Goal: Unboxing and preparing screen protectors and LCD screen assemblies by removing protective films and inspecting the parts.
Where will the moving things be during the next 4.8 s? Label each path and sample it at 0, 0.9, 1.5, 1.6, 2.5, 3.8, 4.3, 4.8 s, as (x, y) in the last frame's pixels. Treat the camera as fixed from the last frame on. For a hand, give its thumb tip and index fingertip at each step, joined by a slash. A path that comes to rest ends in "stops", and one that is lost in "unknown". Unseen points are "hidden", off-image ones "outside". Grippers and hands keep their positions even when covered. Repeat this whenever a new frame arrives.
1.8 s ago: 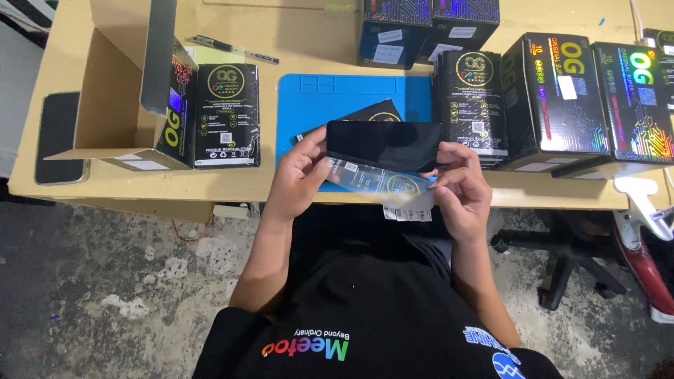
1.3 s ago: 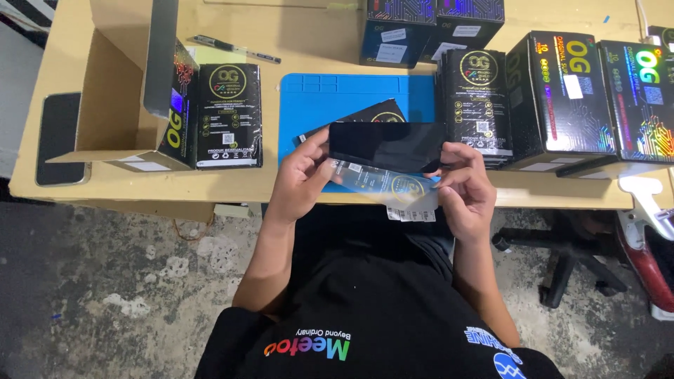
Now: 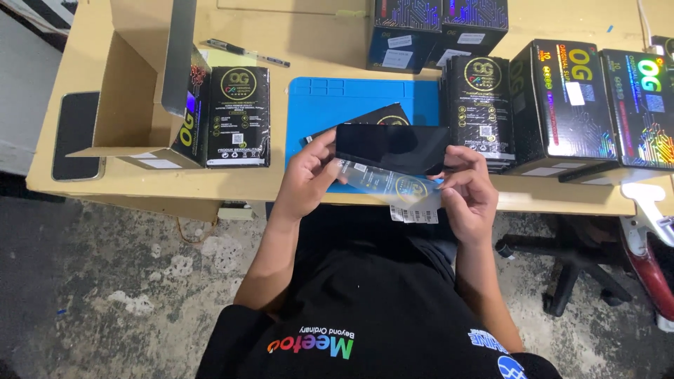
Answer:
phone LCD screen assembly: (392, 148) (392, 150) (392, 149) (391, 149) (392, 150) (381, 172) (388, 176) (392, 181)
clear printed protective film: (389, 184) (389, 185) (389, 185) (389, 184) (389, 185) (381, 174) (388, 177) (395, 170)
left hand: (336, 164)/(342, 133) (333, 166)/(338, 138) (333, 166)/(339, 138) (332, 167)/(337, 139) (334, 165)/(340, 137) (331, 173)/(349, 148) (333, 163)/(345, 155) (339, 161)/(350, 160)
right hand: (445, 189)/(442, 188) (446, 188)/(443, 187) (446, 189)/(443, 188) (446, 189)/(443, 189) (444, 190)/(442, 189) (441, 190)/(440, 189) (445, 192)/(445, 190) (460, 174)/(456, 176)

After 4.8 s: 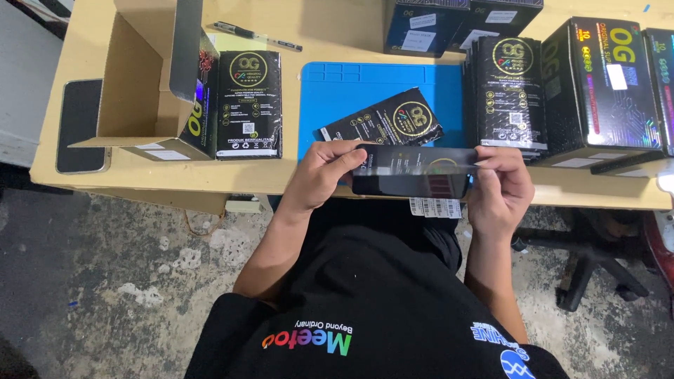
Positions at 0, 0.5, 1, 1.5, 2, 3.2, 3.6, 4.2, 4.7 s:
phone LCD screen assembly: (412, 175) (411, 174) (419, 177) (421, 170) (394, 112) (389, 107) (383, 106) (380, 108) (380, 112)
clear printed protective film: (415, 162) (414, 159) (429, 176) (424, 176) (394, 112) (389, 107) (383, 106) (380, 108) (380, 112)
left hand: (355, 153)/(366, 152) (350, 152)/(360, 149) (366, 161)/(378, 156) (357, 158)/(367, 152) (351, 142)/(355, 126) (363, 160)/(355, 127) (360, 162)/(349, 125) (361, 167)/(352, 126) (356, 152)/(356, 123)
right hand: (487, 166)/(482, 168) (485, 167)/(485, 170) (496, 183)/(494, 186) (494, 192)/(491, 194) (495, 175)/(496, 180) (394, 166)/(399, 107) (399, 170)/(404, 125) (366, 170)/(360, 148) (360, 176)/(356, 160)

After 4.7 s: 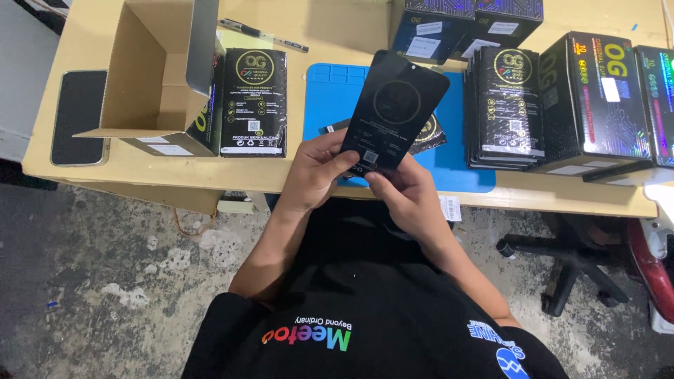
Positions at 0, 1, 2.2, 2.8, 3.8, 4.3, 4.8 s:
phone LCD screen assembly: (392, 114) (393, 112) (393, 114) (395, 130) (363, 114) (334, 104) (329, 103)
clear printed protective film: (392, 114) (393, 112) (393, 114) (395, 130) hidden hidden hidden
left hand: (366, 152)/(368, 124) (358, 154)/(365, 129) (362, 160)/(366, 133) (376, 173)/(372, 156) (354, 163)/(363, 119) (326, 146)/(346, 104) (321, 151)/(348, 101)
right hand: (369, 176)/(365, 161) (373, 171)/(370, 164) (376, 169)/(373, 154) (409, 158)/(393, 144) (360, 181)/(371, 135) (351, 202)/(344, 163) (345, 232)/(327, 213)

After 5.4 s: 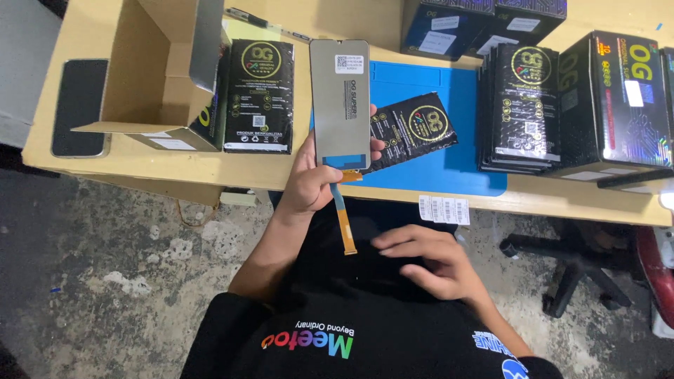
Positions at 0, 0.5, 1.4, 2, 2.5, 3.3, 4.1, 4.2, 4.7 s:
phone LCD screen assembly: (341, 104) (345, 107) (356, 117) (380, 137) (382, 137) (378, 139) (372, 140) (360, 123) (347, 110)
small white barcode sticker: (462, 212) (462, 212) (525, 230) (383, 144) (379, 145) (367, 142) (362, 139) (347, 122) (335, 109)
left hand: (342, 177)/(348, 101) (343, 183)/(352, 105) (350, 186)/(366, 116) (355, 196)/(378, 157) (351, 193)/(378, 167) (355, 195)/(384, 170) (349, 204)/(377, 174) (353, 190)/(370, 139) (332, 174)/(354, 112)
right hand: (405, 269)/(383, 256) (489, 247)/(475, 223) (565, 256)/(529, 242) (376, 138)/(412, 160) (370, 140)/(403, 161) (374, 140)/(438, 137) (402, 158)/(466, 114) (392, 185)/(425, 165) (394, 229)/(365, 209)

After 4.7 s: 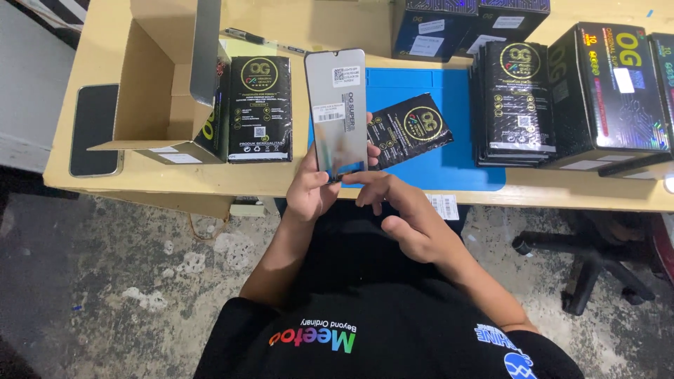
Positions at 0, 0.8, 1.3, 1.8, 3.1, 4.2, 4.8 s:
phone LCD screen assembly: (338, 113) (469, 127) (532, 142) (564, 153) (513, 150) hidden hidden
clear printed protective film: hidden (469, 127) (532, 142) (564, 153) (513, 150) hidden hidden
black OG bubble pouch: (401, 132) (401, 132) (406, 133) (422, 148) (427, 151) (475, 67) (527, 101)
left hand: (328, 174)/(346, 115) (431, 162)/(451, 121) (399, 172)/(387, 113) (391, 182)/(405, 119) (401, 191)/(403, 117) (439, 130)/(419, 63) (493, 164)/(502, 123)
right hand: (387, 221)/(361, 206) (438, 173)/(437, 159) (477, 160)/(480, 144) (502, 163)/(513, 146) (482, 186)/(474, 144) (446, 184)/(495, 133) (541, 162)/(552, 146)

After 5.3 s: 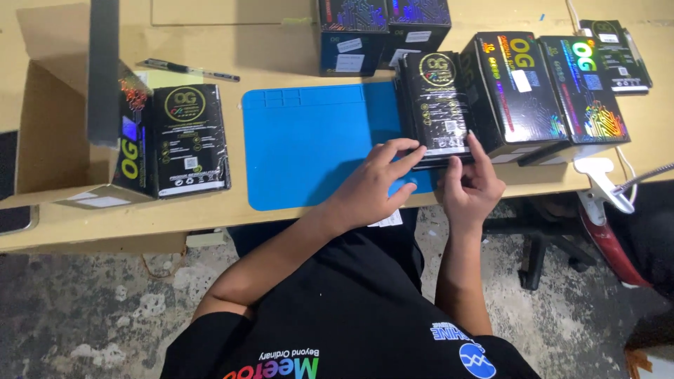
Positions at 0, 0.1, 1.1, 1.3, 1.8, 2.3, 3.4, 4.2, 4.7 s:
black OG bubble pouch: (190, 139) (190, 139) (175, 138) (183, 140) (206, 147) (326, 163) (346, 194) (319, 158) (322, 161)
left hand: (414, 185)/(428, 151) (413, 186)/(430, 149) (234, 164)/(199, 135) (225, 163)/(206, 151) (233, 166)/(184, 127) (320, 184)/(330, 151) (331, 211)/(348, 186) (311, 183)/(300, 143) (326, 192)/(315, 144)
right hand: (455, 160)/(470, 135) (455, 160)/(472, 134) (411, 183)/(404, 180) (416, 182)/(409, 179) (411, 183)/(405, 181) (413, 195)/(417, 189) (382, 210)/(374, 203) (461, 187)/(467, 194) (485, 182)/(480, 189)

